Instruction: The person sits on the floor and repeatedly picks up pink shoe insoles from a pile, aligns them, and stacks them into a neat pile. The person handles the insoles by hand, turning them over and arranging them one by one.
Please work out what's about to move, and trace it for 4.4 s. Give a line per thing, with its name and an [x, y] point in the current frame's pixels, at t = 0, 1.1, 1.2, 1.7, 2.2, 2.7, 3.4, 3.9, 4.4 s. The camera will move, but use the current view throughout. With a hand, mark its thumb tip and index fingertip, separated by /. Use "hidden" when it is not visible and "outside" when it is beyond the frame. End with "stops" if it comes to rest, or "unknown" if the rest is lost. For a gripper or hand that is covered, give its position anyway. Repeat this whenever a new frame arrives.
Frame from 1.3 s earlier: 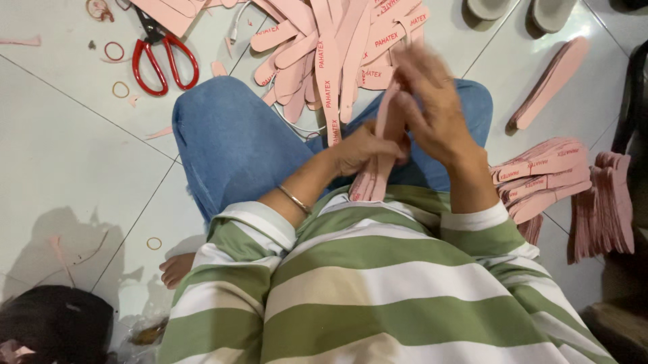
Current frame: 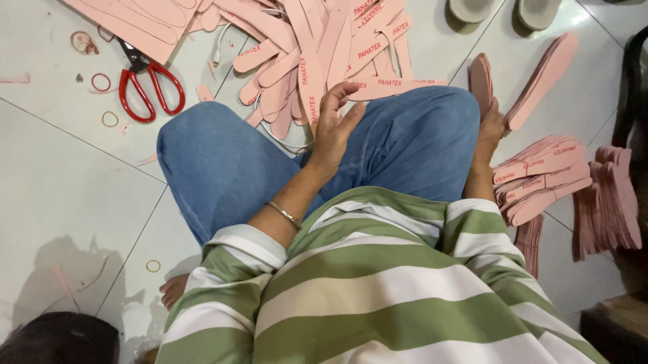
stack of pink insoles: [482, 86] [542, 81] [542, 81] [542, 74] [552, 68] [574, 75] [565, 77] stops
thin stack of pink insoles: [542, 81] [542, 81] [542, 81] [544, 75] [553, 68] [572, 77] hidden hidden hidden
pink insole printed PAHATEX: [310, 79] [310, 79] [310, 79] [310, 79] [310, 79] [310, 79] [314, 91] [284, 44] [276, 62]
plain pink insole: [339, 53] [339, 53] [339, 53] [339, 53] [339, 53] [339, 53] [339, 53] [336, 61] [333, 69]
left hand: [361, 106]/[355, 85] [342, 113]/[340, 98] [342, 112]/[340, 98] [344, 112]/[341, 98] [336, 105]/[335, 94] [315, 91]/[317, 83] [322, 96]/[289, 80] [286, 78]/[272, 48] [275, 26]/[256, 11]
right hand: [477, 109]/[501, 93] [547, 93]/[552, 94] [546, 89]/[552, 92] [524, 80]/[559, 79] [531, 97]/[574, 75] [570, 74]/[563, 72] [552, 5]/outside [339, 12]/outside [319, 25]/outside

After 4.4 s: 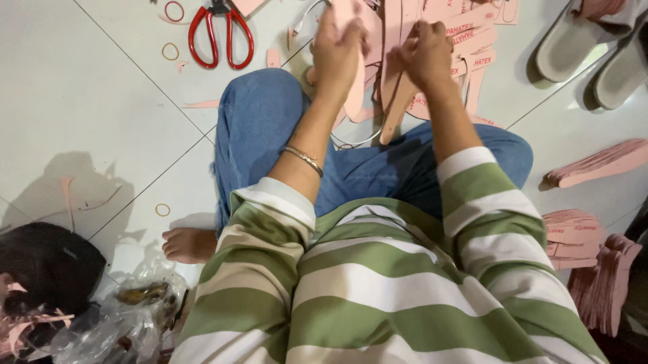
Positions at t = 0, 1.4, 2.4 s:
pink insole printed PAHATEX: [350, 56] [364, 58] [388, 71]
plain pink insole: [405, 83] [427, 75] [398, 67]
left hand: [360, 19]/outside outside/[396, 9] [393, 16]/[444, 23]
right hand: [397, 31]/[414, 7] [456, 43]/[453, 22] [425, 51]/[432, 52]

